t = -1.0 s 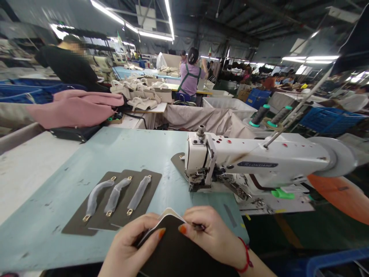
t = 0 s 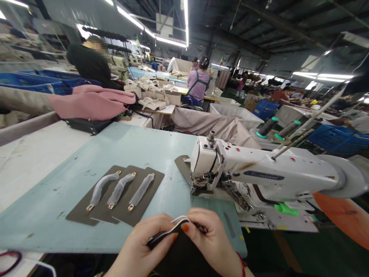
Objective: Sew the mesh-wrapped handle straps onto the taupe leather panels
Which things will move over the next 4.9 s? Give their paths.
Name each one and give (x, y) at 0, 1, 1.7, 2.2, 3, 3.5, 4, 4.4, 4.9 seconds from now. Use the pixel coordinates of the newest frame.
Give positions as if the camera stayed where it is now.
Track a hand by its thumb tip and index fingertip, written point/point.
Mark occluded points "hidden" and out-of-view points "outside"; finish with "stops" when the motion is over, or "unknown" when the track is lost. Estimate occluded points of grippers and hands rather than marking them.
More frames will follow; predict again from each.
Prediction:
taupe leather panel with mesh-wrapped handle: (179, 252) (182, 256) (171, 235) (172, 218) (182, 167) (184, 169) (183, 172) (182, 170) (183, 165)
small dark thread snips: (201, 228) (201, 233) (195, 256) (190, 236) (201, 197) (200, 197) (200, 197) (200, 195) (196, 205)
left hand: (173, 233)/(177, 238) (179, 226)/(176, 238) (165, 263)/(165, 250) unknown
right hand: (183, 225)/(188, 242) (189, 226)/(194, 241) (183, 254)/(182, 260) (182, 229)/(179, 226) (194, 192)/(189, 202) (194, 193)/(189, 202) (194, 192)/(189, 201) (194, 189)/(188, 200) (190, 200)/(185, 210)

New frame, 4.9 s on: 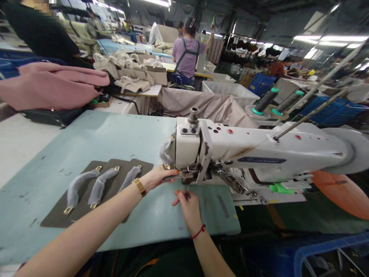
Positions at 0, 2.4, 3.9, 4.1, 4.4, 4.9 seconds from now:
taupe leather panel with mesh-wrapped handle: (170, 154) (153, 196) (159, 185) (157, 186) (153, 189) (153, 185)
left hand: (178, 172)/(179, 171) (111, 154)/(117, 148) (172, 185)/(176, 172) (176, 195)/(179, 176) (174, 191)/(177, 178) (174, 187)/(177, 176)

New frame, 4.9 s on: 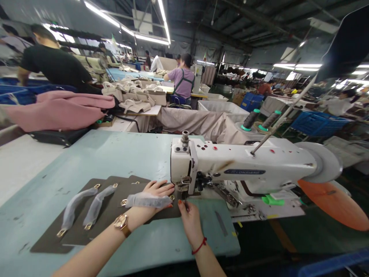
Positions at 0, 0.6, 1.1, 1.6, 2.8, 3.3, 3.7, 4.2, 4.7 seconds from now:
taupe leather panel with mesh-wrapped handle: (150, 202) (149, 198) (148, 197) (148, 197) (149, 185) (150, 194) stops
small dark thread snips: (186, 205) (185, 210) (186, 209) (186, 208) (186, 200) (186, 197) (185, 198) (186, 199) (188, 218)
right hand: (181, 200)/(178, 210) (178, 206)/(175, 213) (181, 204)/(175, 219) (181, 203)/(176, 221) (180, 191)/(176, 202) (179, 191)/(175, 203) (179, 191)/(178, 208) (180, 192)/(179, 207) (182, 211)/(181, 221)

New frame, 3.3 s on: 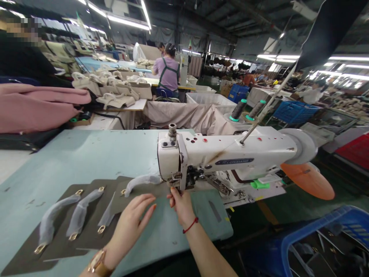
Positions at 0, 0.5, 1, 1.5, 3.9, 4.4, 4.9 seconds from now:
taupe leather panel with mesh-wrapped handle: (141, 192) (140, 191) (139, 191) (140, 192) (139, 220) (169, 232) (167, 235)
small dark thread snips: (179, 192) (179, 193) (180, 193) (183, 211) (171, 196) (181, 194) (184, 214)
left hand: (155, 207)/(158, 200) (167, 191)/(165, 205) (168, 190)/(159, 204) (168, 188)/(162, 201) (169, 184)/(170, 174) (170, 186)/(173, 187) (167, 214)/(167, 207)
right hand: (172, 186)/(168, 198) (172, 186)/(172, 203) (173, 187)/(173, 202) (177, 205)/(176, 215) (165, 191)/(162, 196) (172, 196)/(174, 201) (174, 215)/(172, 216)

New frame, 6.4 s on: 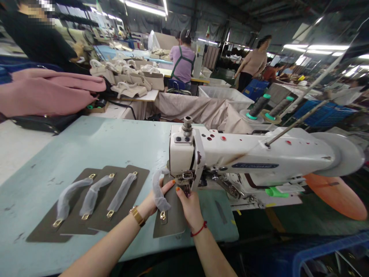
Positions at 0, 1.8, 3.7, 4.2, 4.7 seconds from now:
taupe leather panel with mesh-wrapped handle: (169, 200) (161, 187) (160, 182) hidden hidden
small dark thread snips: (187, 192) (186, 189) (183, 189) (184, 198) (184, 216)
right hand: (178, 188)/(176, 190) (180, 184)/(173, 192) (177, 184)/(170, 189) (179, 192)/(171, 198) (187, 219)/(182, 210)

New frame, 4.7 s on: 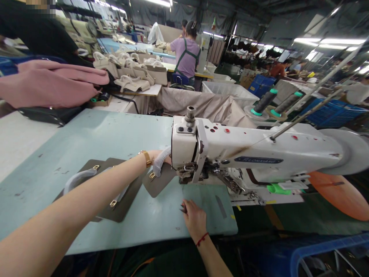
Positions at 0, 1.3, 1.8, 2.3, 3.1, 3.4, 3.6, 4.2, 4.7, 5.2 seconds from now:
taupe leather panel with mesh-wrapped handle: hidden hidden (161, 176) (167, 184) (166, 184) (167, 180) (167, 180) (167, 179) (169, 184) (174, 188)
small dark thread snips: (184, 209) (219, 210) (260, 203) (334, 192) (187, 191) (187, 188) (186, 188) (186, 189) (191, 193) (204, 185)
right hand: (188, 212)/(183, 203) (223, 208)/(217, 202) unknown

